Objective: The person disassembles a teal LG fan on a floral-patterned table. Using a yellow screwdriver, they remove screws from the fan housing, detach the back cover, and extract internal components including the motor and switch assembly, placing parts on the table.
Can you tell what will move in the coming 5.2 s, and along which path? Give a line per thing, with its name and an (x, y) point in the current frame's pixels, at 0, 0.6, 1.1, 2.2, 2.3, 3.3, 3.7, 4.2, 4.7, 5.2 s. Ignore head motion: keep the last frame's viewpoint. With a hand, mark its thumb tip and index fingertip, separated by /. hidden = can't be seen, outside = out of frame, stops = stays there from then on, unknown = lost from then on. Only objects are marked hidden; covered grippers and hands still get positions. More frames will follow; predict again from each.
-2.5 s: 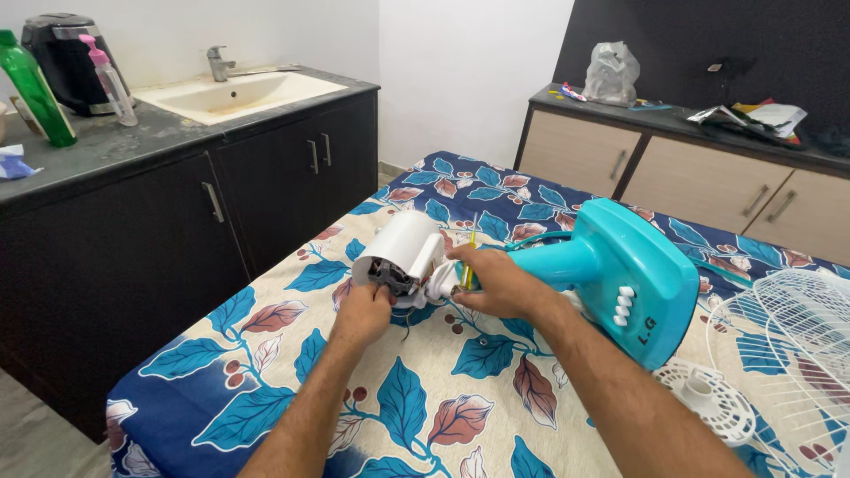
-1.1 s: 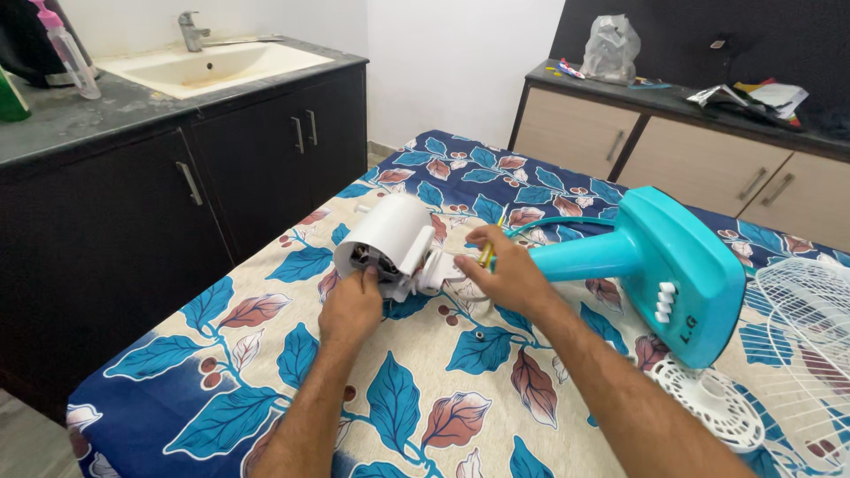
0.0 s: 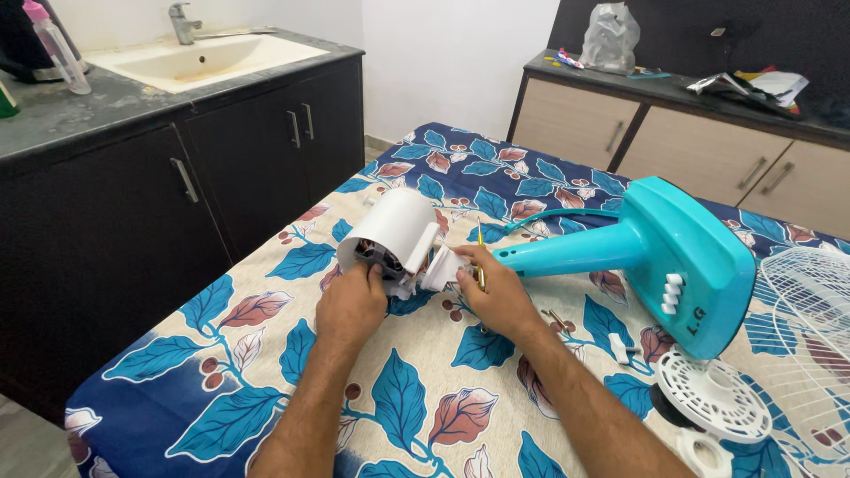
teal table fan body with white motor: (604, 250) (602, 247) (619, 254) (553, 235) (519, 220) (471, 211) (468, 201) stops
yellow screwdriver: (481, 259) (503, 270) (527, 293) (591, 300) (568, 291) (578, 266) (626, 188) (593, 272) (534, 238) (542, 240)
black fan base cover: hidden hidden hidden (596, 244) (579, 243) (527, 260) (522, 252) (525, 257) (521, 266) (516, 266)
left hand: (376, 266)/(369, 278) (377, 255)/(374, 269) (393, 237)/(379, 236) (548, 197)/(556, 233) (533, 211)/(518, 214) (483, 269)/(447, 217) (479, 268)/(441, 219) (483, 270)/(447, 223) (483, 266)/(451, 220) (487, 246)/(481, 180)
right hand: (459, 274)/(456, 251) (480, 294)/(477, 266) (503, 310)/(501, 283) (553, 287)/(576, 273) (547, 286)/(550, 269) (622, 263)/(602, 258) (673, 192)/(649, 183) (622, 262)/(595, 265) (543, 229)/(528, 227) (541, 242)/(528, 230)

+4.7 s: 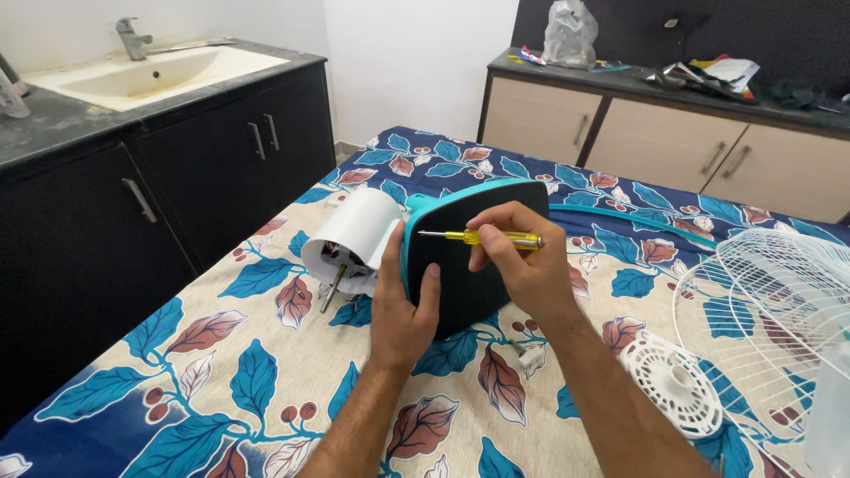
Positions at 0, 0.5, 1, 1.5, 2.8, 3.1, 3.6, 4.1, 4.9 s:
yellow screwdriver: (478, 238) (486, 238) (481, 242) (477, 243) (457, 252) (439, 252) (447, 258) (431, 248) (431, 249)
black fan base cover: (471, 266) (466, 266) (468, 256) (467, 256) (463, 246) stops
left hand: (434, 268)/(398, 223) (435, 248)/(425, 180) (440, 252)/(439, 190) (445, 263)/(433, 209) (448, 268)/(393, 235) stops
right hand: (486, 228)/(472, 227) (485, 241)/(472, 229) (479, 250)/(466, 229) (473, 247)/(460, 230) (454, 257)/(484, 265) (452, 252)/(470, 283) (444, 273)/(484, 277) (439, 254)/(477, 268) (432, 254)/(473, 267)

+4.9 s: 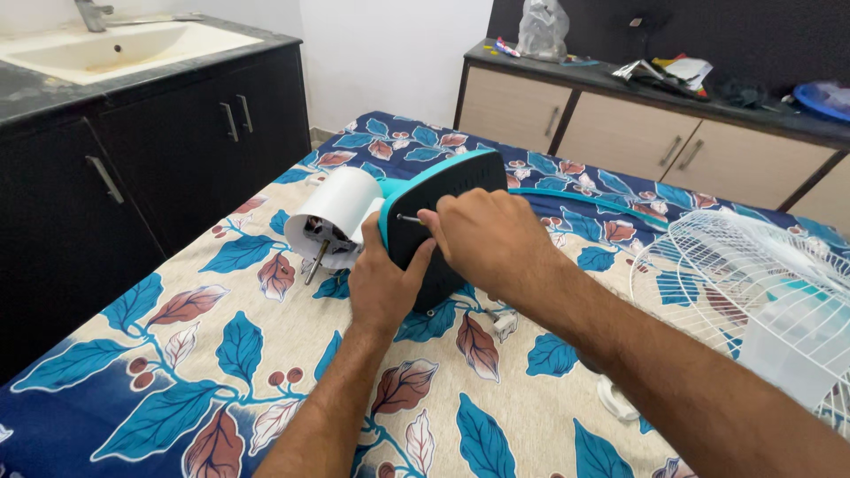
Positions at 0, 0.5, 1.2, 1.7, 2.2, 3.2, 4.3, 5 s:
teal table fan body with white motor: (393, 193) (391, 194) (396, 190) (395, 191) (394, 193) (382, 191) (356, 186) (352, 184)
yellow screwdriver: (418, 220) (424, 220) (426, 222) (429, 218) (407, 215) (497, 218) (502, 272) (513, 282)
black fan base cover: (441, 219) (440, 227) (444, 217) (444, 221) (452, 217) (434, 234) (424, 243) (422, 241)
left hand: (429, 243)/(381, 213) (430, 243)/(381, 212) (430, 244)/(381, 211) (431, 244)/(381, 210) (423, 249)/(381, 215) (417, 245)/(370, 205) (467, 224)/(466, 160) (464, 227)/(441, 172)
right hand: (419, 224)/(456, 237) (414, 229)/(449, 220) (425, 234)/(449, 226) (424, 234)/(446, 229) (398, 219)/(413, 223) (491, 232)/(497, 225) (510, 277)/(507, 276) (510, 281)/(509, 279)

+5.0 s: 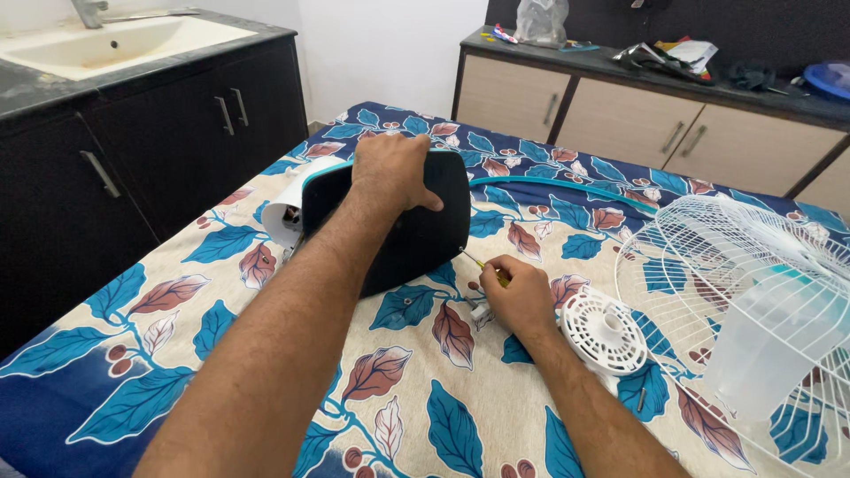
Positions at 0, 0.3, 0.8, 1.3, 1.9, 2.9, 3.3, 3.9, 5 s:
yellow screwdriver: (491, 270) (491, 268) (476, 259) (477, 253) (480, 258) (475, 258) stops
left hand: (439, 214)/(417, 159) (436, 212)/(407, 169) (433, 202)/(401, 166) (435, 202)/(402, 167) (434, 201)/(403, 166) (436, 204)/(402, 174) (435, 203)/(402, 171) (434, 203)/(398, 177) (435, 202)/(402, 167)
right hand: (488, 267)/(488, 266) (483, 265)/(486, 270) (476, 264)/(487, 278) (485, 248)/(489, 275) (487, 258)/(486, 282) (476, 258)/(485, 286) (472, 261)/(485, 277) (480, 258)/(488, 286) (474, 252)/(490, 279)

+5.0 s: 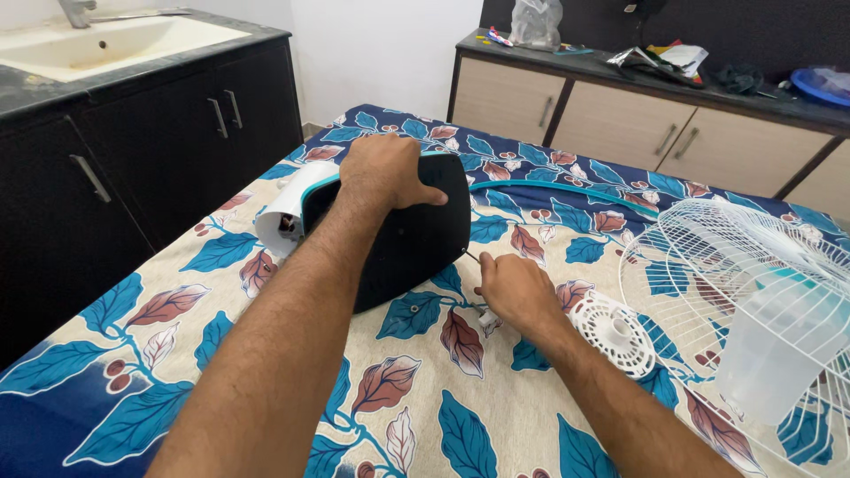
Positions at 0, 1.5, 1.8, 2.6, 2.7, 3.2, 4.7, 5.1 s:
yellow screwdriver: (478, 260) (472, 256) (488, 265) (475, 248) (474, 248) (474, 252) (539, 248) (536, 271)
right hand: (478, 258)/(494, 286) (475, 262)/(495, 271) (478, 267)/(497, 266) (464, 250)/(477, 256) (464, 250)/(476, 256) (462, 249)/(473, 247) (537, 235)/(522, 243) (554, 246)/(537, 245)

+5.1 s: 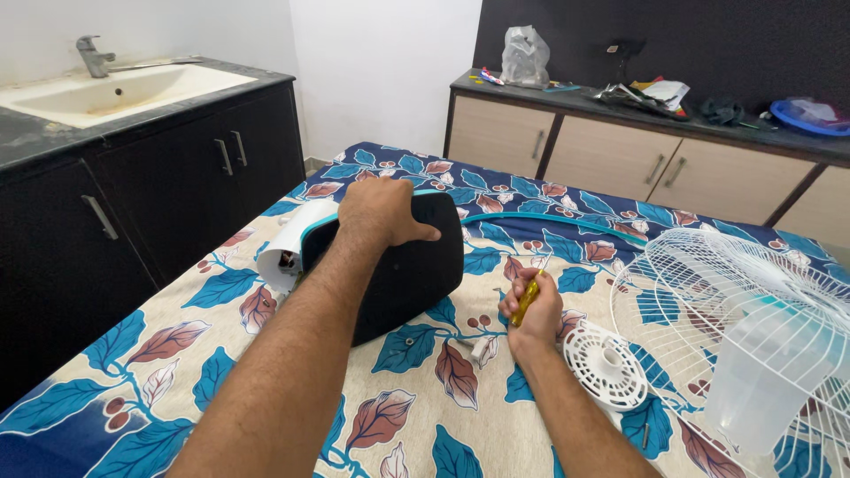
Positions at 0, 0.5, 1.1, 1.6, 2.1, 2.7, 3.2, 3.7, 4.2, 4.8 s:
teal table fan body with white motor: (320, 222) (321, 233) (366, 196) (373, 205) (372, 206) (367, 214) (378, 205) (399, 214) (396, 268) (394, 269)
yellow screwdriver: (527, 296) (506, 268) (506, 265) (428, 159) (416, 141) (416, 139) (481, 231) (502, 252) (658, 242) (614, 245)
black fan base cover: (393, 266) (402, 266) (392, 262) (397, 270) (393, 271) (394, 281) (404, 276) (426, 314) (559, 233) (545, 281)
left hand: (433, 243)/(402, 210) (422, 188)/(409, 160) (366, 229)/(358, 197) (368, 239)/(361, 209) (373, 240)/(358, 210) (363, 254)/(352, 215) (387, 245)/(349, 208) (390, 229)/(351, 207) (391, 225)/(354, 207) (372, 265)/(332, 199)
right hand: (543, 271)/(527, 271) (497, 276)/(492, 262) (500, 259)/(498, 248) (429, 143)/(416, 145) (408, 129)/(396, 141) (419, 120)/(400, 139) (456, 225)/(474, 245) (492, 255)/(482, 272) (647, 240)/(633, 248) (598, 243)/(618, 246)

